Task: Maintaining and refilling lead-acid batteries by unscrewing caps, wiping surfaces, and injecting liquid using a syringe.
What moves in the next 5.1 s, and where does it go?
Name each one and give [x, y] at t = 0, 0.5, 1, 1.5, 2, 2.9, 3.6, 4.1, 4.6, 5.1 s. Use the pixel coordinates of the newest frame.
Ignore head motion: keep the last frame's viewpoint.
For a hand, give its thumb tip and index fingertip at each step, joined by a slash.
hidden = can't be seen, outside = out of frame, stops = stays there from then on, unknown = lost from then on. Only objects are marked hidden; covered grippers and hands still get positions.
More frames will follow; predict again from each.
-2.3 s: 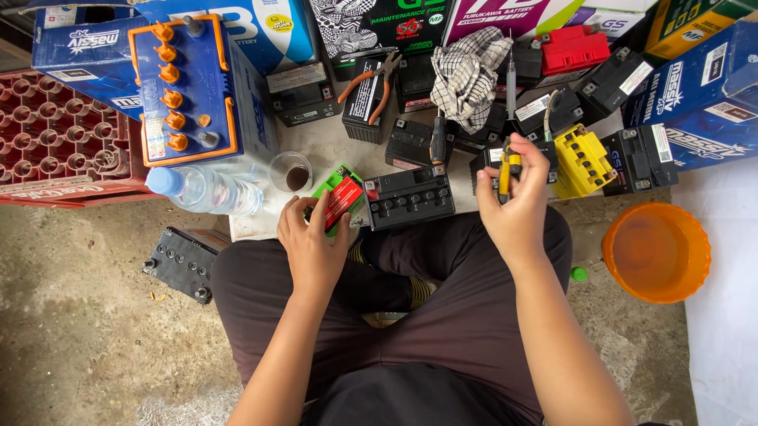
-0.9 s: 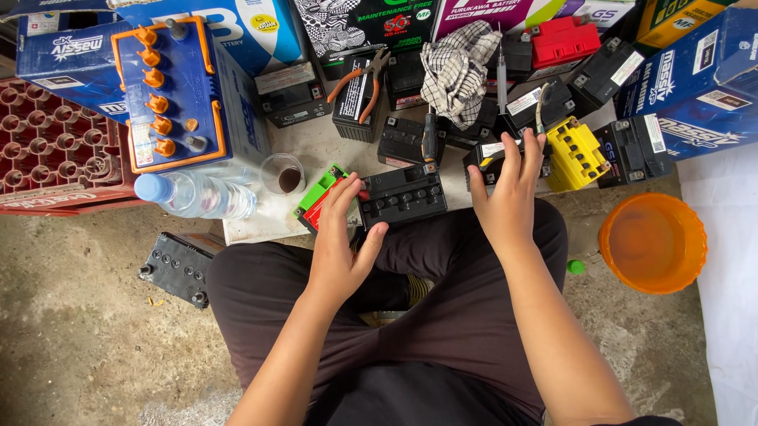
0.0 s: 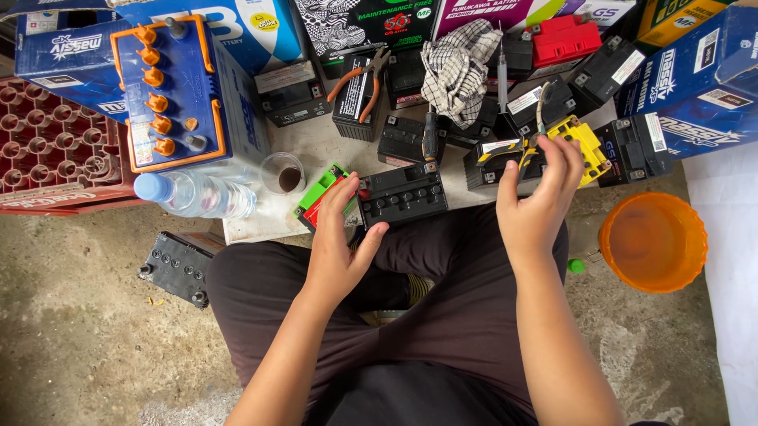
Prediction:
black and orange screwdriver: [430, 127] [431, 126] [438, 112] [452, 124] [375, 204] [368, 198] [371, 197] [362, 201] [380, 190] [392, 191]
left hand: [387, 224]/[357, 179] [386, 225]/[357, 179] [380, 230]/[350, 183] [370, 257]/[361, 241] [405, 332]/[396, 316] [287, 371]/[356, 386] [271, 343]/[353, 371] [285, 347]/[361, 374] [273, 337]/[354, 354] [256, 284]/[330, 308]
right hand: [510, 159]/[539, 135] [433, 142]/[445, 124] [425, 138]/[440, 106] [475, 155]/[463, 129] [411, 236]/[408, 201] [374, 292]/[406, 190] [380, 299]/[410, 189] [381, 302]/[401, 191] [390, 293]/[421, 179] [420, 229]/[423, 189]

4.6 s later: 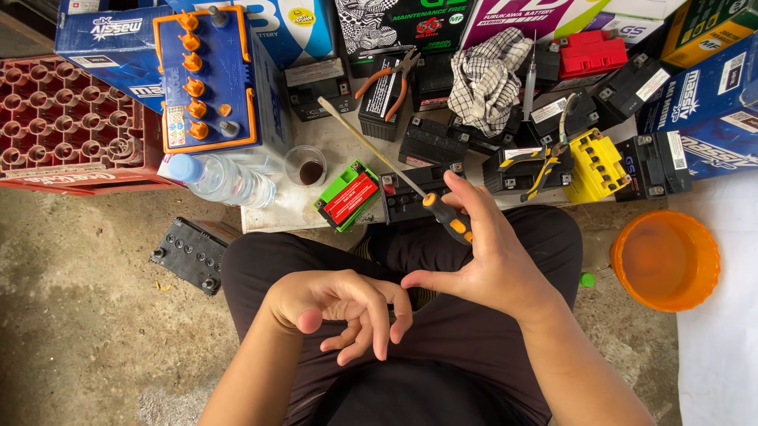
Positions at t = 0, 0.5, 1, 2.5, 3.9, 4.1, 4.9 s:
black and orange screwdriver: [411, 185] [423, 186] [436, 206] [482, 236] [471, 262] stops
left hand: [304, 320]/[376, 344] [279, 269]/[347, 300] [195, 255]/[232, 265] [392, 223]/[379, 188] [390, 224]/[389, 196] stops
right hand: [410, 288]/[451, 177] [445, 226]/[452, 186] [453, 237]/[459, 213] [506, 265]/[535, 235] [494, 291]/[498, 276] [497, 290]/[498, 275] [506, 284]/[506, 271]

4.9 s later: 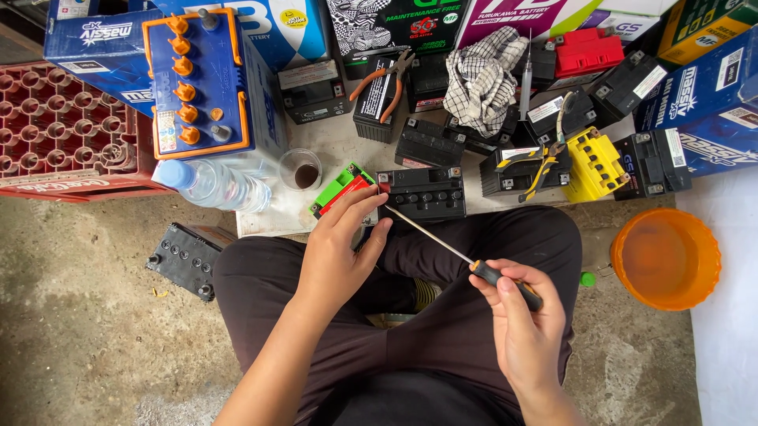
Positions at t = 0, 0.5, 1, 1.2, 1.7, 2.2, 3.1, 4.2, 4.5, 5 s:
black and orange screwdriver: [465, 259] [468, 262] [454, 269] [453, 269] [462, 264] [468, 259] [468, 244] [458, 246] [463, 240] [470, 240]
small black battery cap: hidden hidden hidden hidden hidden hidden [387, 197] [375, 193] [333, 195] [339, 203]
left hand: [389, 226]/[385, 197] [390, 226]/[385, 196] [388, 225]/[384, 192] [389, 224]/[385, 191] [389, 223]/[384, 193] [389, 223]/[384, 191] [390, 222]/[384, 191] [374, 206]/[374, 195] [333, 209]/[325, 180] [338, 218]/[336, 189]
right hand: [505, 285]/[505, 272] [499, 291]/[506, 270] [471, 307]/[477, 280] [469, 307]/[474, 279] [487, 300]/[486, 275] [494, 296]/[495, 272] [504, 273]/[496, 251] [501, 271]/[485, 252] [502, 272]/[495, 249] [503, 275]/[513, 252]

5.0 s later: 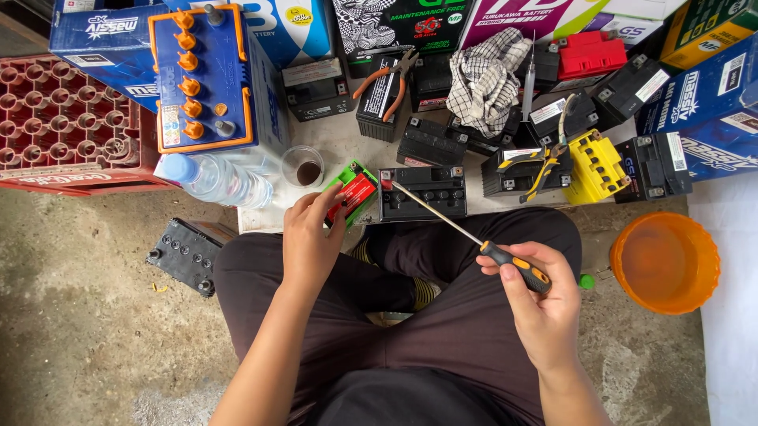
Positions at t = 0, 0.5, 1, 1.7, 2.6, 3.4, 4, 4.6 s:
black and orange screwdriver: [471, 238] [482, 236] [488, 236] [496, 237] [495, 249] [503, 234] [509, 220] [504, 222]
left hand: [340, 215]/[338, 185] [336, 212]/[332, 186] [338, 227]/[333, 200] [340, 222]/[330, 196] [402, 225]/[397, 188] [403, 226]/[395, 186] [403, 226]/[396, 189] [403, 221]/[402, 192]
right hand: [504, 273]/[513, 250] [508, 275]/[525, 259] [513, 274]/[535, 248] [520, 274]/[553, 248] [509, 276]/[589, 250] [520, 253]/[557, 235] [539, 233]/[564, 215] [550, 228]/[560, 221]

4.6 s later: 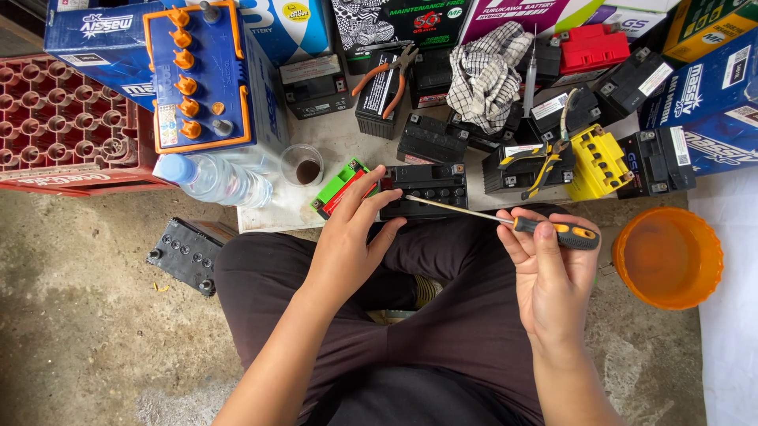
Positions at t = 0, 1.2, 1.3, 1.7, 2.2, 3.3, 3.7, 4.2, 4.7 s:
black and orange screwdriver: [505, 220] [474, 231] [467, 233] [484, 231] [505, 232] [514, 245] [500, 261] [495, 263] [488, 253]
small black battery cap: [404, 195] [371, 205] [358, 207] [330, 208] stops
left hand: [402, 220]/[401, 191] [370, 210]/[368, 202] [357, 213]/[350, 200] [331, 215]/[326, 194] [329, 217]/[328, 195] [411, 221]/[411, 184] stops
right hand: [551, 226]/[561, 218] [519, 240]/[530, 227] [511, 240]/[523, 229] [519, 248]/[539, 231] [536, 250]/[563, 232] [533, 266]/[573, 252] [520, 287]/[557, 283] [513, 291]/[547, 290] [511, 283]/[534, 276]

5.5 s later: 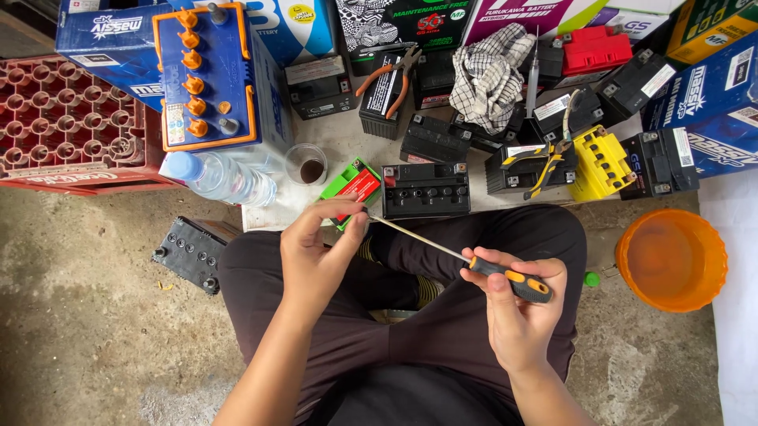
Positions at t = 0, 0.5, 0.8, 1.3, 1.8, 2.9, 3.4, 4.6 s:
black and orange screwdriver: [463, 258] [475, 250] [487, 248] [506, 242] [510, 243] [544, 219] [541, 220] [518, 234]
small black battery cap: [365, 212] [327, 202] [326, 206] [324, 207] [326, 208] hidden hidden hidden
small black battery cap: [432, 192] [432, 192] [432, 192] [432, 192] [432, 192] [432, 192] [432, 192] [418, 205]
left hand: [364, 223]/[358, 211] [326, 213]/[322, 185] [325, 217]/[324, 184] [322, 219]/[321, 179] [323, 222]/[324, 178] [423, 222]/[425, 183] [424, 222]/[431, 188] [418, 218]/[419, 197]
right hand: [492, 284]/[521, 267] [499, 276]/[534, 266] [511, 272]/[547, 261] [530, 269]/[568, 260] [532, 268]/[571, 261] [563, 231]/[622, 219] [576, 231]/[615, 220] [568, 241]/[591, 240]

